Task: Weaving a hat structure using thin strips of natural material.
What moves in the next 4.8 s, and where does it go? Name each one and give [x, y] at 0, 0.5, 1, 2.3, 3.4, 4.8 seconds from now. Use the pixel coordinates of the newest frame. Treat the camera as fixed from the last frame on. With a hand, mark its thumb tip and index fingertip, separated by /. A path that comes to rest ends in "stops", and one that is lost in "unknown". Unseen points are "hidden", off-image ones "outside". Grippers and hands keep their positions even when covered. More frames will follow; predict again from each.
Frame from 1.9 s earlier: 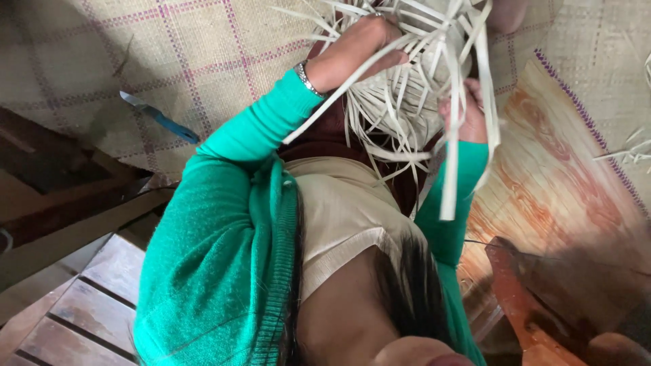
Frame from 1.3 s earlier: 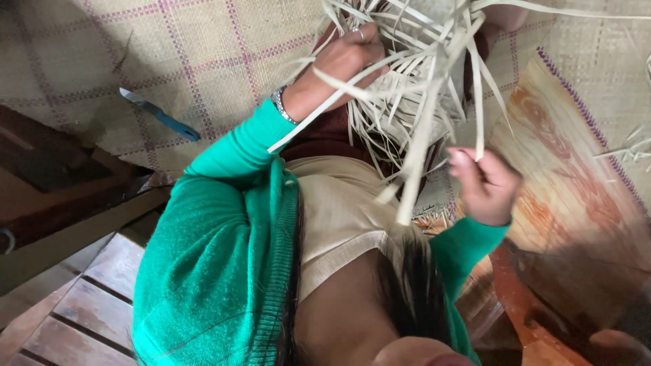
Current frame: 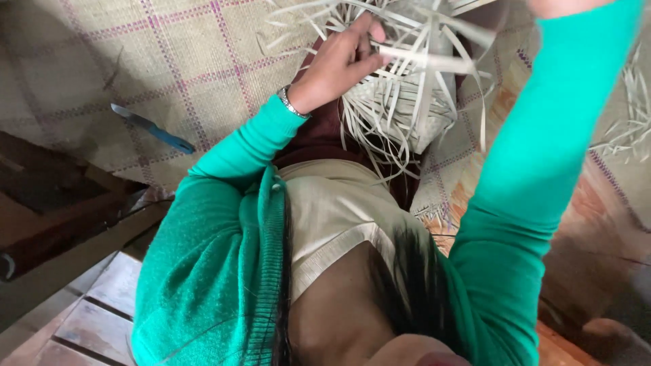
partly woven straw hat: [402, 79] [409, 75] [410, 76] [412, 78] stops
left hand: [384, 72]/[386, 65] [371, 66]/[377, 60] [385, 82]/[383, 86] [378, 90]/[385, 91] [396, 101]/[390, 103] [385, 103]/[383, 99]

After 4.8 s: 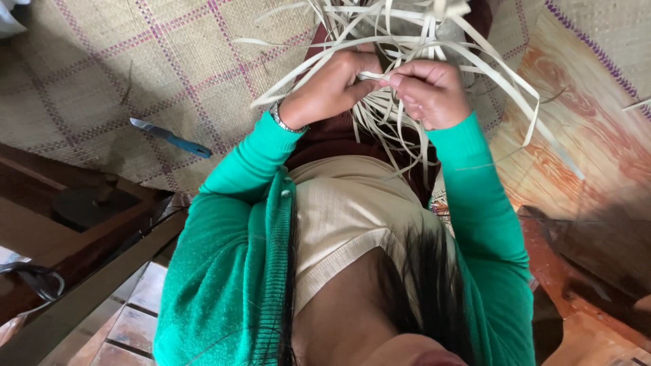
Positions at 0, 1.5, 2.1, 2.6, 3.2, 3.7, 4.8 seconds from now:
left hand: [378, 86]/[374, 83] [364, 80]/[370, 76] [370, 67]/[367, 67] [368, 66]/[367, 70] [373, 64]/[368, 69] [375, 60]/[364, 70] [375, 56]/[359, 66]
right hand: [397, 81]/[392, 82] [393, 69]/[397, 71] [389, 67]/[394, 69] [418, 57]/[422, 56] [398, 80]/[392, 66] [385, 50]/[387, 51] [381, 80]/[386, 80]

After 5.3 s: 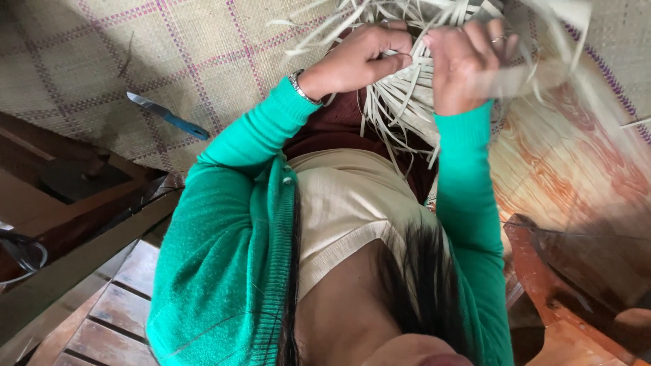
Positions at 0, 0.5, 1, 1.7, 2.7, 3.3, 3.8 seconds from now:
partly woven straw hat: [422, 61] [427, 71] [424, 65] [426, 61] [431, 65] stops

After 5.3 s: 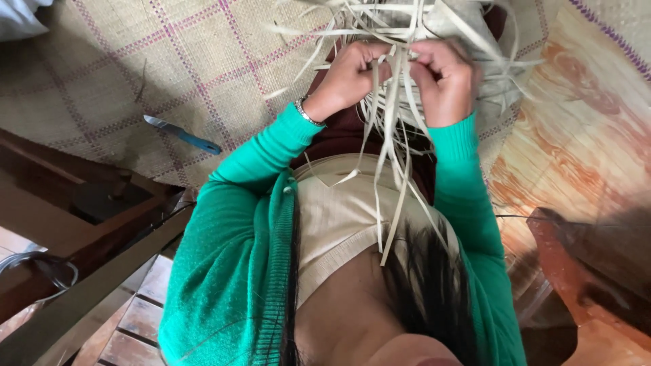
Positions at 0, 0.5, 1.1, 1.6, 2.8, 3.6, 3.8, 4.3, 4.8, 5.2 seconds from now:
partly woven straw hat: [427, 61] [429, 51] [421, 52] [417, 53] [421, 57] [416, 36] [416, 27] [415, 39] [424, 58] [447, 73]
left hand: [386, 73]/[397, 68] [393, 67]/[393, 73] [396, 46]/[386, 50] [378, 53]/[382, 52] [400, 53]/[373, 66] [398, 56]/[386, 56] [397, 53]/[384, 58] [422, 50]/[431, 12] [427, 49]/[428, 51] [360, 43]/[344, 19]
right hand: [415, 65]/[414, 45] [410, 60]/[404, 67] [357, 114]/[364, 110] [410, 52]/[412, 27] [382, 132]/[377, 127] [408, 52]/[413, 46] [409, 47]/[401, 39] [423, 66]/[427, 66] [413, 71]/[427, 37] [420, 103]/[428, 92]

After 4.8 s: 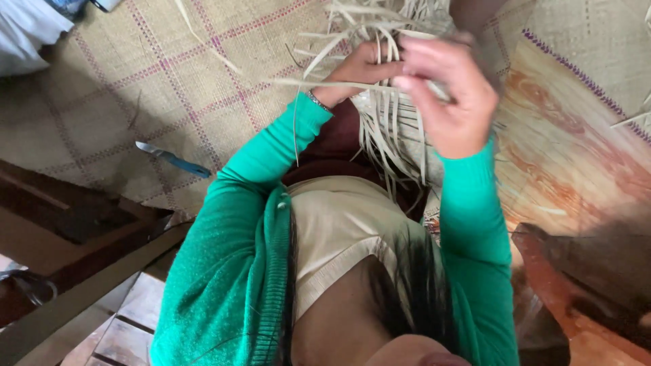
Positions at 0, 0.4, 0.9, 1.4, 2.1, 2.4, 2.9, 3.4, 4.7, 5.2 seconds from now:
partly woven straw hat: [405, 76] [425, 91] [419, 93] [421, 91] [409, 95] [407, 99] [397, 94] [395, 92] [402, 96] [402, 98]
left hand: [407, 70]/[407, 72] [345, 63]/[331, 42] [377, 93]/[390, 85] [387, 92]/[389, 83] [346, 85]/[355, 76] [353, 95]/[355, 98] [361, 106]/[363, 106] [364, 112]/[365, 107] [369, 118]/[370, 110] [364, 117]/[367, 115]
right hand: [396, 86]/[407, 56] [402, 118]/[409, 107] [400, 121]/[403, 117] [412, 107]/[408, 97] [402, 107]/[397, 94] [403, 118]/[400, 106] [378, 128]/[375, 124] [386, 117]/[385, 111] [385, 115]/[382, 111] [388, 109]/[390, 106]

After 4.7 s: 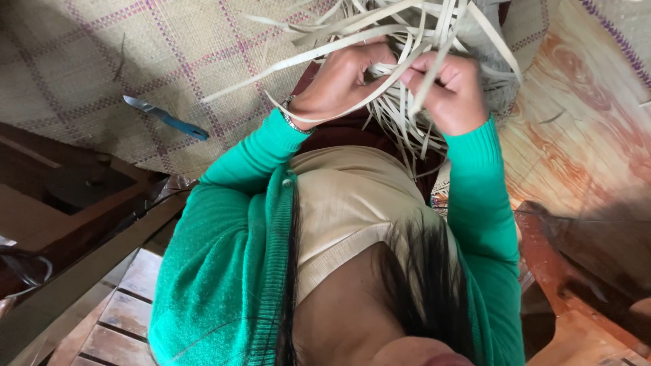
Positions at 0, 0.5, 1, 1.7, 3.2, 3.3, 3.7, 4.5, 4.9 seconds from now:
left hand: [388, 82]/[390, 73] [382, 80]/[387, 78] [384, 68]/[379, 65] [384, 68]/[386, 62] [392, 73]/[388, 70] [394, 72]/[383, 70] [384, 63]/[389, 63] [392, 65]/[391, 63] [392, 62]/[387, 68]
right hand: [406, 79]/[403, 74] [410, 72]/[414, 68] [437, 62]/[438, 61] [409, 83]/[405, 69] [407, 58]/[406, 50] [408, 55]/[403, 49] [398, 65]/[405, 57] [400, 59]/[423, 29] [397, 83]/[398, 78]

